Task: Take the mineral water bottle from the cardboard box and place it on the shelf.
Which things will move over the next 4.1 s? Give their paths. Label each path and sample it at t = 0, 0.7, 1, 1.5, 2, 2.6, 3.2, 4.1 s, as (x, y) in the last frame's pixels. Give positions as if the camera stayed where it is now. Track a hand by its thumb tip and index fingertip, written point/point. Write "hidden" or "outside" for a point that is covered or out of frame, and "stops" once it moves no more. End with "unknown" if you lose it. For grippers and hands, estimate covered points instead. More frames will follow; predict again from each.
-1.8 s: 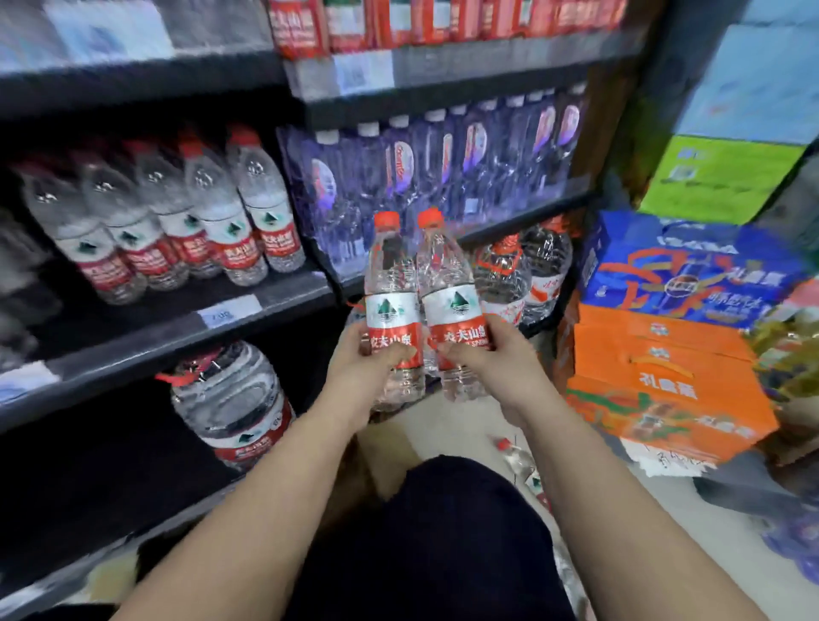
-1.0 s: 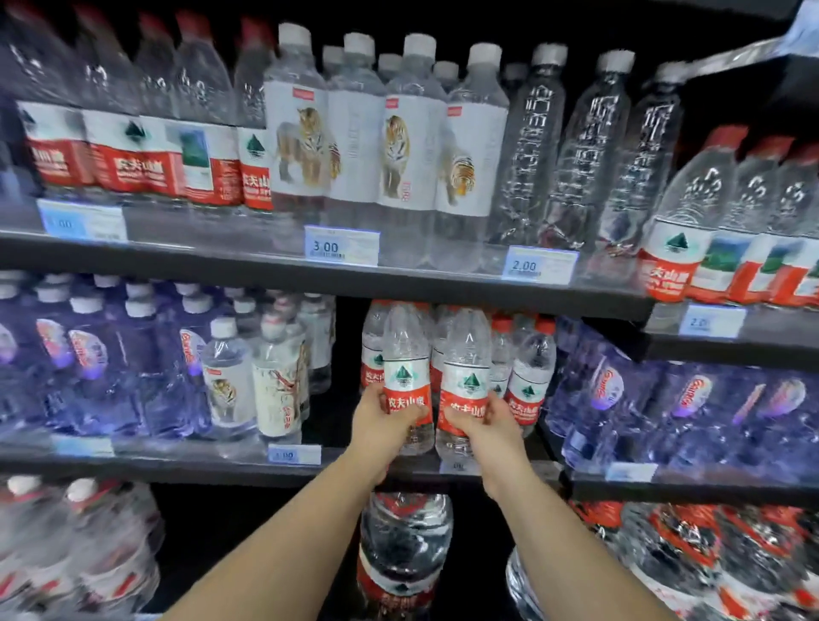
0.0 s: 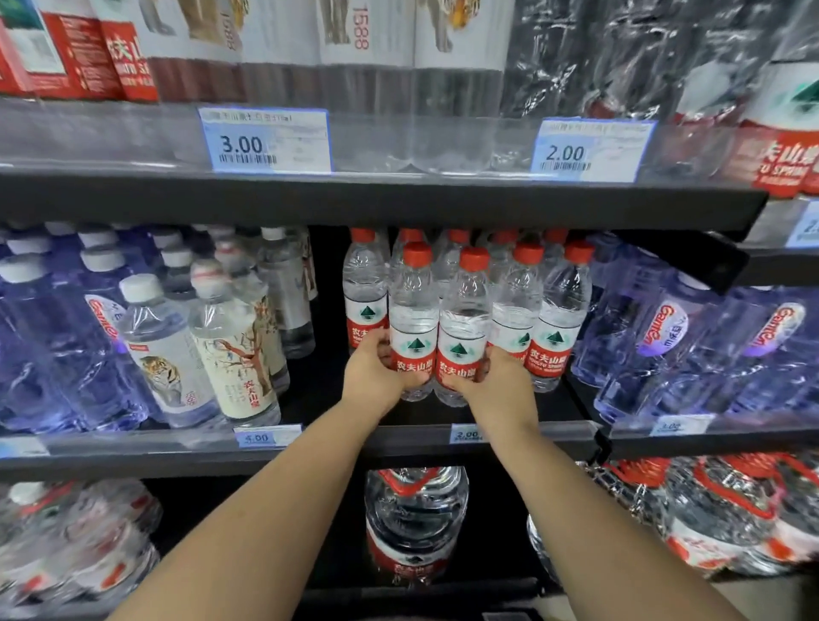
left hand: (428, 378)/(398, 337) (426, 374)/(402, 342) (548, 469)/(547, 427) outside outside outside outside (626, 606)/(612, 611)
right hand: (442, 378)/(463, 355) (473, 382)/(478, 372) (629, 508)/(630, 478) outside outside outside outside outside

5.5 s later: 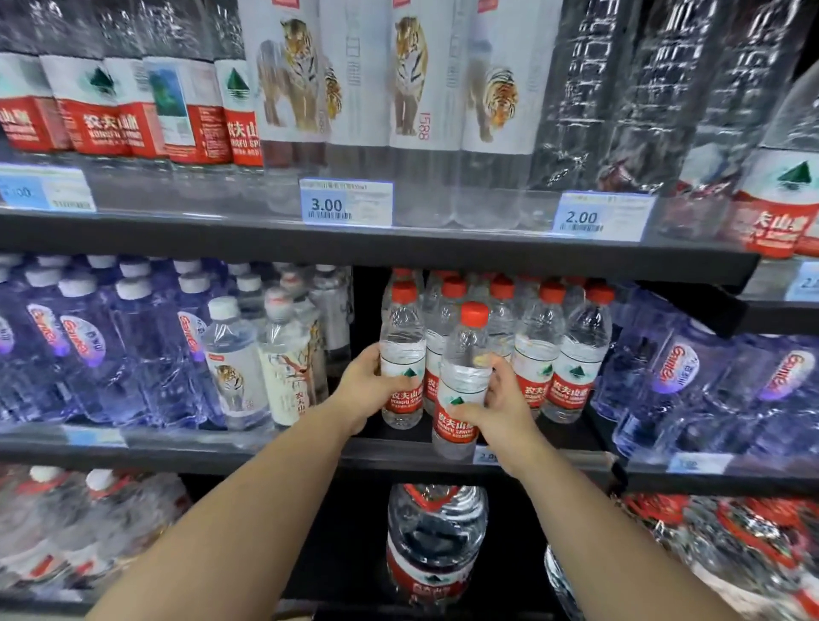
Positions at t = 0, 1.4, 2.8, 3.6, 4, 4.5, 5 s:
red-capped water bottle: (402, 357) (391, 311) hidden hidden hidden hidden hidden
red-capped water bottle: (462, 382) (402, 374) hidden hidden hidden hidden hidden
left hand: (417, 386)/(405, 351) (395, 412)/(380, 380) outside outside outside outside outside
right hand: (446, 416)/(468, 360) (422, 420)/(436, 395) outside outside outside outside unknown

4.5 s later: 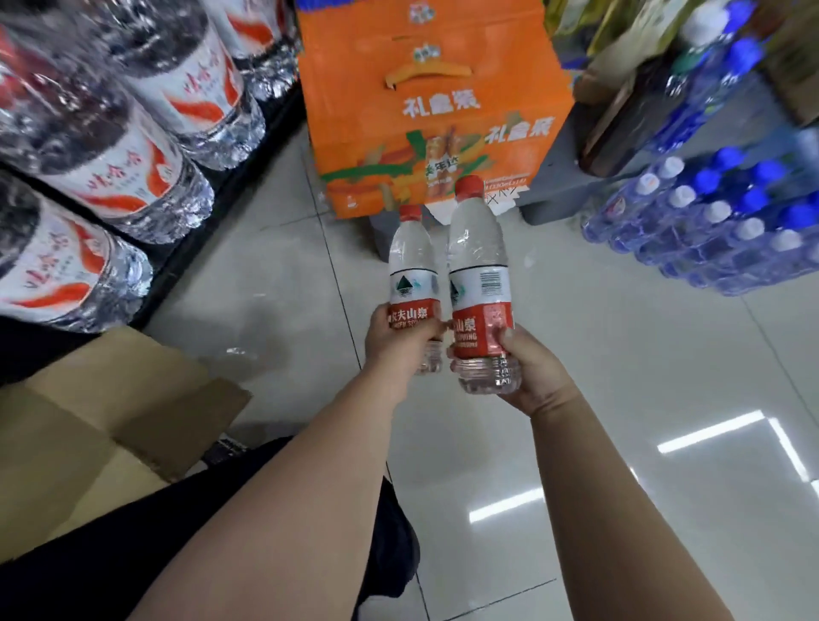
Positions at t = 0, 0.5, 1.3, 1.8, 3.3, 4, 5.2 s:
red-capped water bottle: (413, 289) outside hidden hidden hidden hidden hidden
red-capped water bottle: (480, 289) hidden hidden hidden outside outside outside
left hand: (448, 328)/(417, 308) (77, 273)/(48, 242) unknown

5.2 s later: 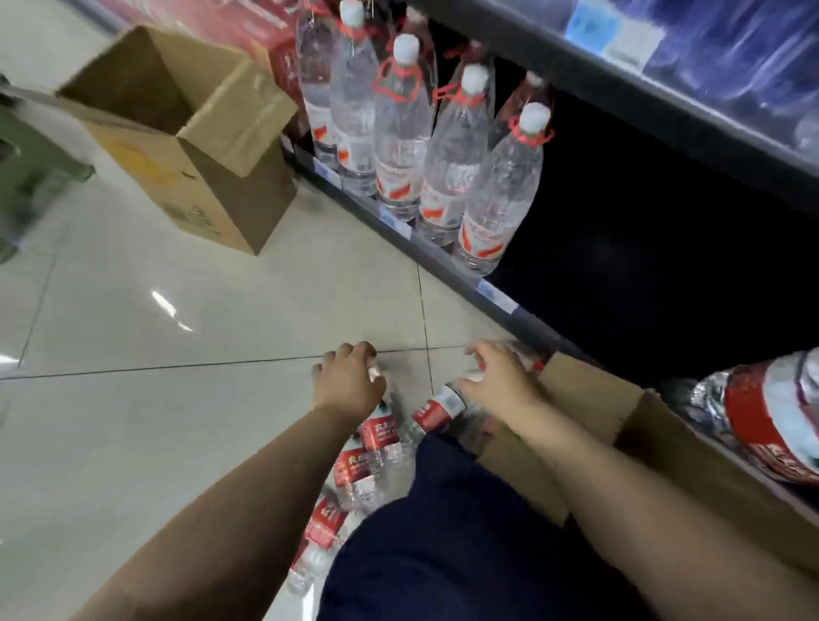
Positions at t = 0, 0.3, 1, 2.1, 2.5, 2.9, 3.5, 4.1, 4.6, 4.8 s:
red-capped water bottle: (380, 423) (380, 423) (389, 399) (716, 242) hidden hidden outside outside hidden hidden
red-capped water bottle: (443, 407) (443, 407) (443, 377) outside hidden hidden outside outside stops
left hand: (378, 374)/(372, 352) (383, 401)/(359, 375) (420, 424)/(370, 392) (812, 345)/(733, 257) unknown
right hand: (458, 383)/(462, 358) (446, 392)/(465, 368) (432, 408)/(462, 375) outside unknown

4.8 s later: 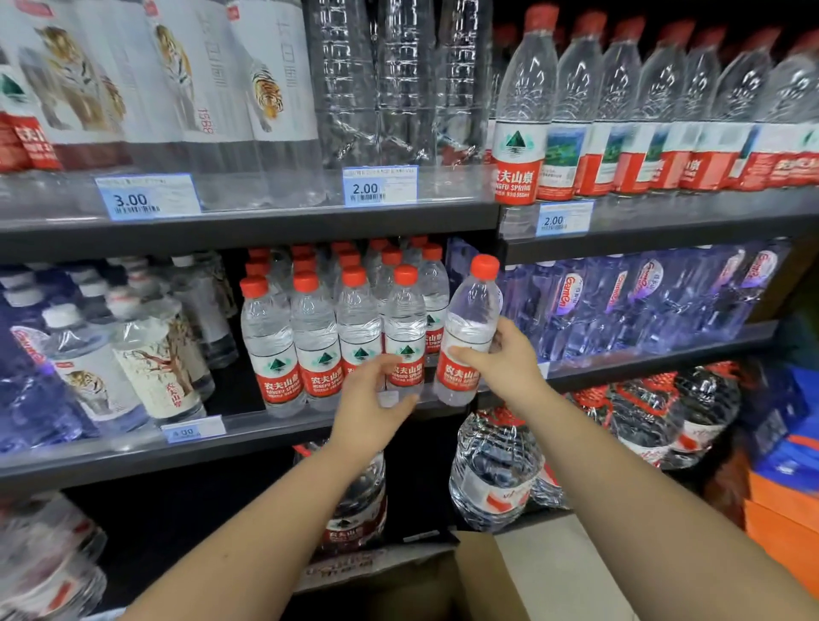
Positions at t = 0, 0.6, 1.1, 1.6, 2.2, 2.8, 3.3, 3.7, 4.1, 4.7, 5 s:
red-capped water bottle: (467, 333) (442, 328) stops
red-capped water bottle: hidden hidden hidden hidden hidden outside outside outside outside (127, 424) (169, 355)
left hand: (416, 398)/(404, 363) (351, 401)/(351, 373) (306, 397)/(306, 369) outside outside outside outside outside outside (166, 497)/(143, 432) (195, 397)/(169, 352)
right hand: (450, 351)/(469, 321) (429, 344)/(444, 319) (386, 384)/(391, 352) (131, 518)/(117, 473) outside outside outside outside outside/(15, 572) (109, 473)/(136, 402) (177, 385)/(192, 342)

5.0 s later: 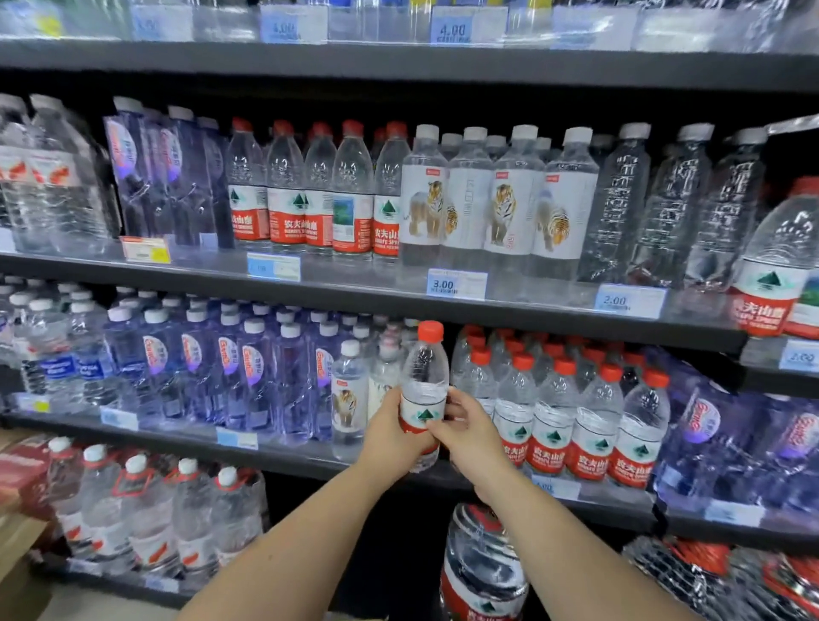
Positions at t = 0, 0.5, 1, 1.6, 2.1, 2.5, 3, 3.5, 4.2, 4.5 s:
red-capped water bottle: (424, 396) (432, 400) (436, 402) (436, 389) (437, 375) (435, 371) (435, 366) stops
left hand: (438, 434)/(425, 394) (448, 438)/(433, 404) (448, 437)/(428, 404) (433, 422)/(420, 399) (432, 405)/(418, 390) (429, 410)/(421, 389) (441, 424)/(444, 383) (433, 429)/(443, 379) (438, 417)/(454, 380) (434, 394)/(428, 383)
right hand: (430, 421)/(440, 390) (449, 418)/(451, 391) (477, 450)/(469, 429) (489, 451)/(478, 433) (483, 445)/(473, 427) (483, 447)/(473, 430) (475, 477)/(466, 457) (483, 466)/(472, 447) (480, 460)/(471, 438) (477, 456)/(468, 435)

